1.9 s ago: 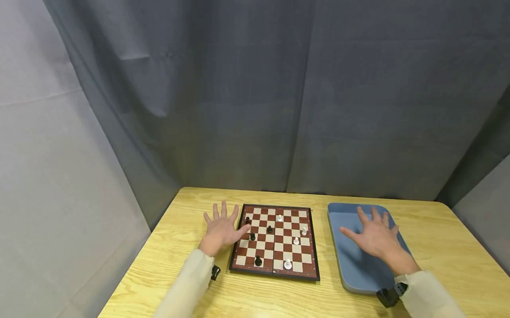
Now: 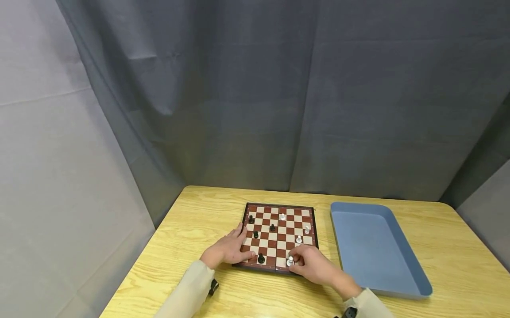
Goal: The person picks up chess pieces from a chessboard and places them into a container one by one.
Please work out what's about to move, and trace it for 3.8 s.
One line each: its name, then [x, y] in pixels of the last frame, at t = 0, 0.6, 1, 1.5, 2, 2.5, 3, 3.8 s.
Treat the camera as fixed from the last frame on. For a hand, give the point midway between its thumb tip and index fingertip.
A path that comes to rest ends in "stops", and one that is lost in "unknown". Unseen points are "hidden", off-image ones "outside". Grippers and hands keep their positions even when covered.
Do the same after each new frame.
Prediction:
tall white chess piece: [290, 261] [290, 261] [290, 260] [293, 255] [302, 239] [314, 229] [329, 220] [348, 213]
right hand: [294, 259] [293, 260] [294, 259] [297, 254] [305, 240] [318, 229] [332, 221] [350, 214]

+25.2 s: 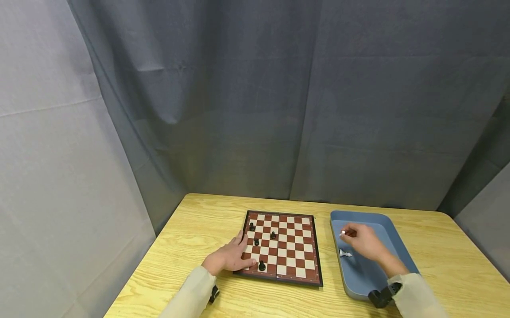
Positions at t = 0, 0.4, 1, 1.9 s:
white chess pawn: [343, 232] [350, 234] [354, 236] [339, 244]
right hand: [344, 233] [351, 235] [356, 237] [350, 236]

